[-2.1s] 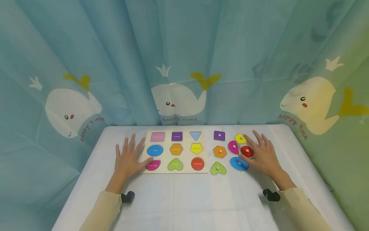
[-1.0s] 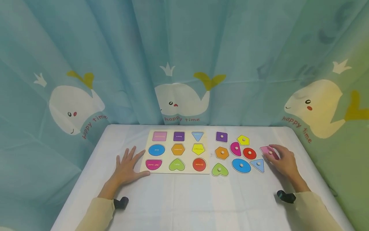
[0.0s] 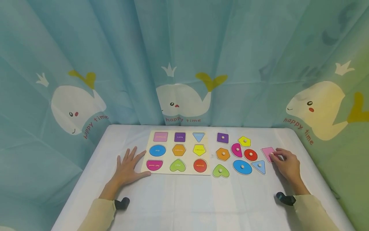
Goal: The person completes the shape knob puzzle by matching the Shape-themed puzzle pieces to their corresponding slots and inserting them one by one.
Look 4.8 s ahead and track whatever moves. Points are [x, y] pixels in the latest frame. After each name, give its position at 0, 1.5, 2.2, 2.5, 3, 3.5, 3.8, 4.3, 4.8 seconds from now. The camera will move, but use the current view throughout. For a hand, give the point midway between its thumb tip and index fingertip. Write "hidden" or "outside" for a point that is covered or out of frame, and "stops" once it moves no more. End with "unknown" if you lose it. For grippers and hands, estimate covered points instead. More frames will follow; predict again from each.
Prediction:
pink rectangle puzzle piece: [270, 154] [231, 135] [196, 131] [180, 133] [165, 137] [161, 138] stops
right hand: [273, 154] [234, 135] [197, 132] [181, 133] [165, 137] [161, 137] stops

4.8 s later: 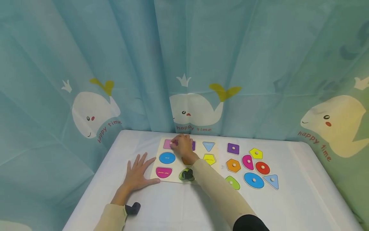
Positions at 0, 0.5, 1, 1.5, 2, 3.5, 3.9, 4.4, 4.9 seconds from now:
right hand: [171, 144] [175, 143] [189, 143] [215, 142] [232, 143] [234, 148] [234, 148] [234, 147] [228, 145]

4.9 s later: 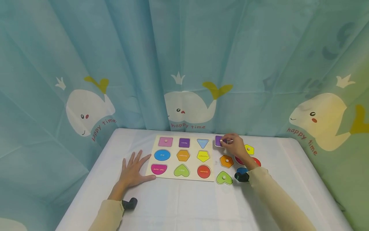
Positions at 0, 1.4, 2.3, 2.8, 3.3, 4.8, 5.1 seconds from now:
purple square puzzle piece: [221, 141] [188, 141] [185, 142] stops
right hand: [221, 142] [189, 141] [185, 143] [184, 143] [184, 143] [205, 140] [213, 142]

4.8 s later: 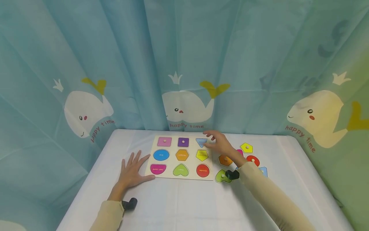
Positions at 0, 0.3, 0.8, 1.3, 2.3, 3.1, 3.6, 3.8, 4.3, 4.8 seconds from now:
light blue triangle puzzle piece: [264, 171] [264, 171] [264, 171] [264, 171] [262, 171] [261, 171] [262, 171] [262, 171] [260, 166] [249, 155]
right hand: [203, 139] [212, 141] [229, 145] [250, 153] [262, 169] [262, 172] [262, 172] [263, 172] [262, 167] [251, 156]

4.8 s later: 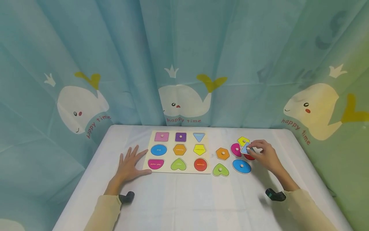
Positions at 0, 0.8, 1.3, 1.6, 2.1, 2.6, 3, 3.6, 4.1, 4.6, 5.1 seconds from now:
light blue triangle puzzle piece: [246, 149] [218, 137] [205, 137] [201, 137] stops
right hand: [248, 150] [219, 138] [206, 136] [201, 136] [199, 137] [199, 136] [198, 137] [198, 137] [203, 136] [212, 139] [231, 148]

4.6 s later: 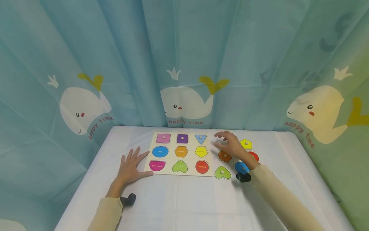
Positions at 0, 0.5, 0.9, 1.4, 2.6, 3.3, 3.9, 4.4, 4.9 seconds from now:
blue oval puzzle piece: [242, 168] [242, 168] [242, 168] [242, 168] [243, 168] [243, 168] [244, 168] [243, 163] [234, 152]
right hand: [214, 141] [233, 150] [244, 157] [247, 164] [245, 169] [245, 170] [245, 168] [244, 163] [234, 152]

